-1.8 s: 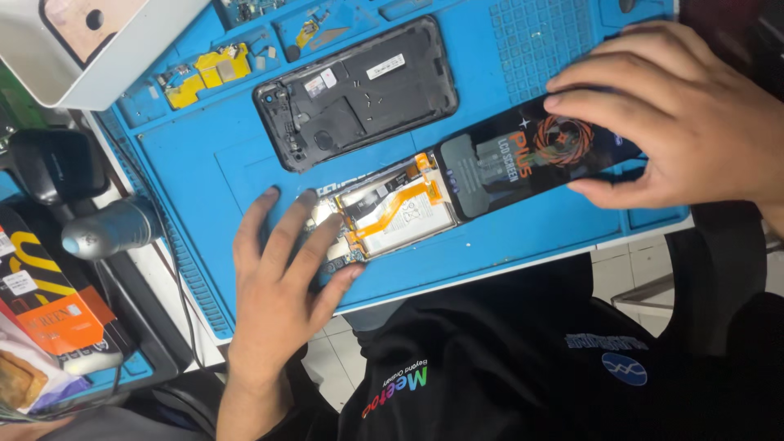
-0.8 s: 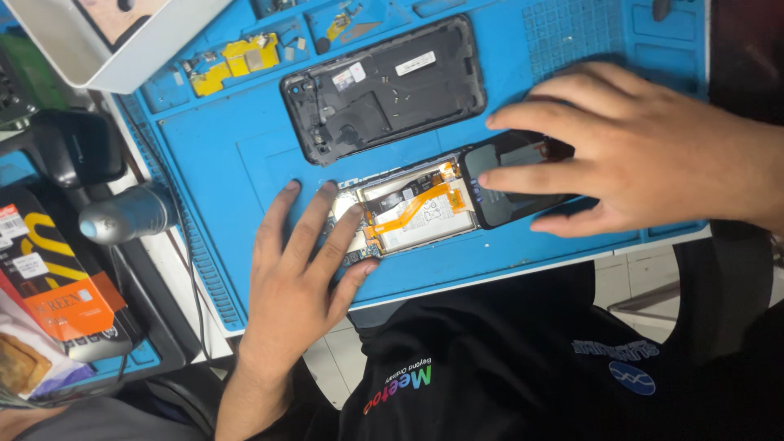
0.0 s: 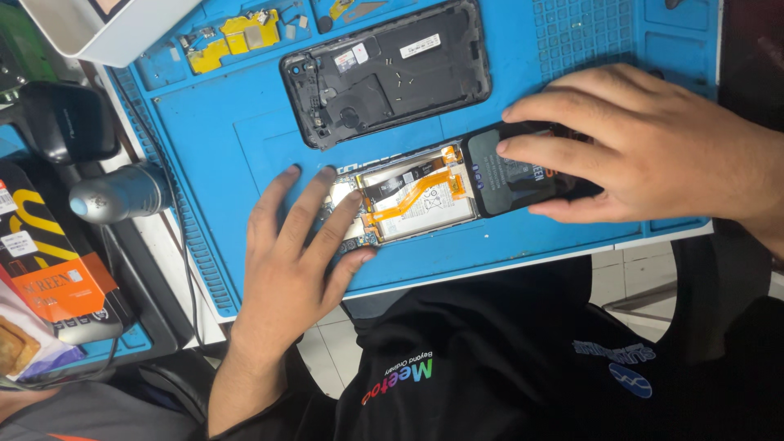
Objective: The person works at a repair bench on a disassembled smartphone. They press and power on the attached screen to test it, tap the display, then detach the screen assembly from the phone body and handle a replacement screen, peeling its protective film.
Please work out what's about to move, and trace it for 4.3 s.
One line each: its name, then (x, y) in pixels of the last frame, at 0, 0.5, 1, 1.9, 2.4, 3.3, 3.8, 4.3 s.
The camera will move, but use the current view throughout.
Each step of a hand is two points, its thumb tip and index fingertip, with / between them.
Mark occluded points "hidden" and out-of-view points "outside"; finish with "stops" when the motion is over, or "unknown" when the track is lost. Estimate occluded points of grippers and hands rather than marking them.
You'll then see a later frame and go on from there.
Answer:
replacement LCD screen with printed film: (566, 159) (572, 157) (557, 162) (551, 164) stops
left hand: (372, 253)/(357, 196) (372, 255)/(356, 194) (358, 257)/(341, 197) (357, 252)/(337, 197) (357, 252)/(338, 196) (352, 250)/(337, 195) stops
right hand: (549, 215)/(515, 146) (547, 218)/(515, 138) (536, 225)/(519, 142) (527, 225)/(494, 148) (526, 225)/(487, 162) (524, 235)/(479, 179) (519, 232)/(478, 186) (527, 236)/(485, 197)

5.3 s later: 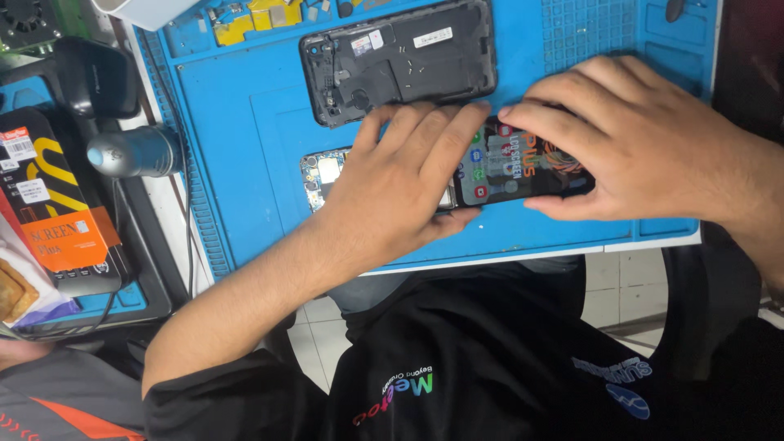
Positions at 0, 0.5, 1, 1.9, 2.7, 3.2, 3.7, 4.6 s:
left hand: (471, 218)/(480, 103) (471, 218)/(477, 106) (469, 216)/(477, 109) (469, 217)/(470, 108) (464, 217)/(462, 108) (468, 214)/(469, 105) stops
right hand: (536, 208)/(514, 113) (527, 219)/(490, 140) (527, 220)/(490, 141) (555, 216)/(529, 130) (619, 206)/(619, 134) (531, 248)/(516, 191) (529, 210)/(515, 140) (525, 229)/(485, 140)

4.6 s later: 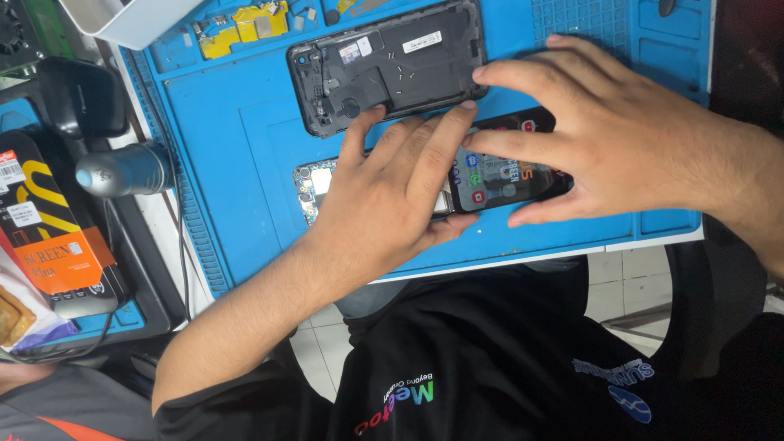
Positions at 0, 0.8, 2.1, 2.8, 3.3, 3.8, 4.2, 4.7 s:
left hand: (469, 224)/(461, 109) (470, 222)/(462, 110) (467, 221)/(462, 110) (459, 216)/(457, 93) (450, 222)/(447, 100) (442, 222)/(433, 108) (442, 221)/(430, 105) (447, 220)/(439, 104)
right hand: (526, 231)/(481, 142) (524, 227)/(480, 143) (540, 216)/(511, 111) (548, 198)/(539, 91) (607, 210)/(632, 118) (582, 223)/(615, 162) (587, 217)/(624, 150) (564, 246)/(587, 160)

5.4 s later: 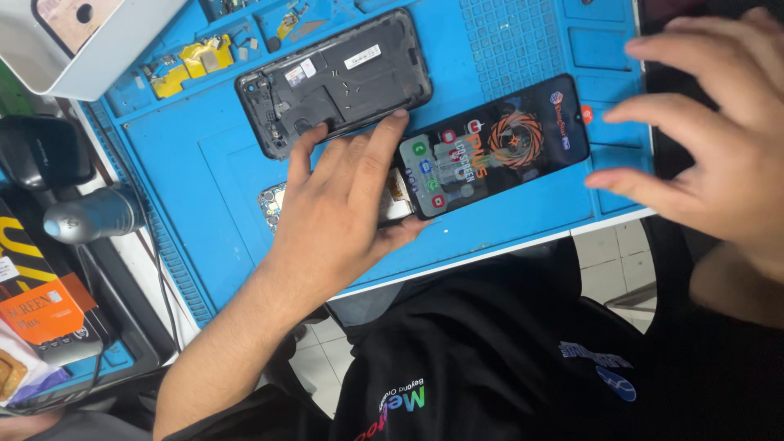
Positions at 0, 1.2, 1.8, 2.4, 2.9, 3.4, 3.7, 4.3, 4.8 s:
right hand: (595, 188)/(620, 113) (504, 233)/(446, 146) (516, 222)/(460, 138) (567, 201)/(536, 113) (585, 192)/(570, 97) (597, 211)/(574, 137) (595, 230)/(573, 165) (499, 260)/(468, 200) (487, 217)/(454, 146)

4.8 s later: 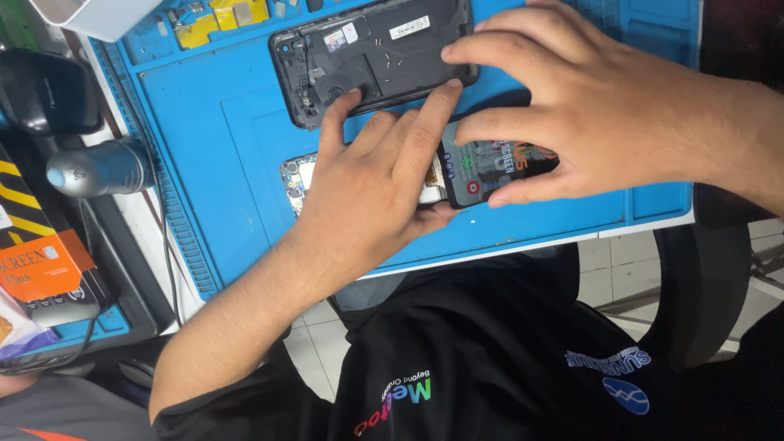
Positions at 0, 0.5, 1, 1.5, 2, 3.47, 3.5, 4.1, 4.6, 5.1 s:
right hand: (509, 210)/(484, 133) (559, 209)/(524, 127) (582, 203)/(561, 120) (506, 218)/(473, 129) (575, 196)/(552, 110) (576, 250)/(563, 172) (567, 251)/(554, 174) (505, 224)/(481, 148) (508, 208)/(486, 122) (513, 206)/(495, 124)

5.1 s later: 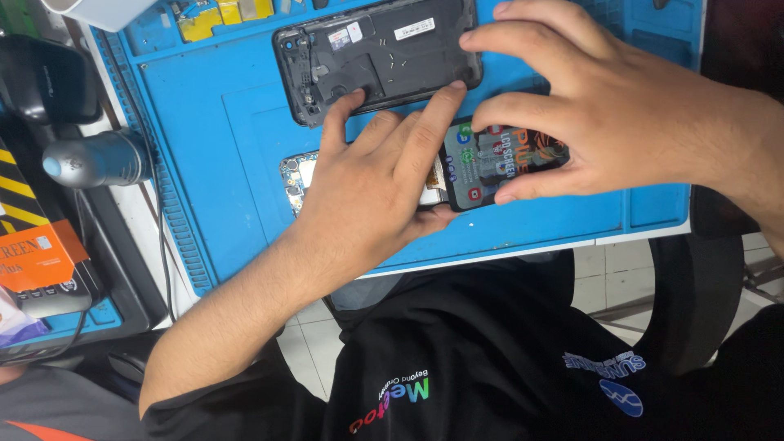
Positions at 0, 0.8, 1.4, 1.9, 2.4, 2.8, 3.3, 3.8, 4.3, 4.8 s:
left hand: (451, 219)/(453, 85) (449, 219)/(451, 87) (442, 221)/(439, 91) (436, 220)/(424, 91) (437, 220)/(425, 92) (435, 222)/(426, 92) (442, 222)/(434, 92) (444, 222)/(434, 95) (451, 223)/(448, 89) (449, 222)/(450, 92)
right hand: (511, 208)/(496, 126) (499, 211)/(481, 122) (623, 214)/(653, 125) (575, 211)/(616, 153) (628, 169)/(639, 159) (552, 213)/(585, 146) (561, 228)/(585, 129) (514, 258)/(514, 161) (496, 249)/(477, 159) (513, 269)/(490, 197)

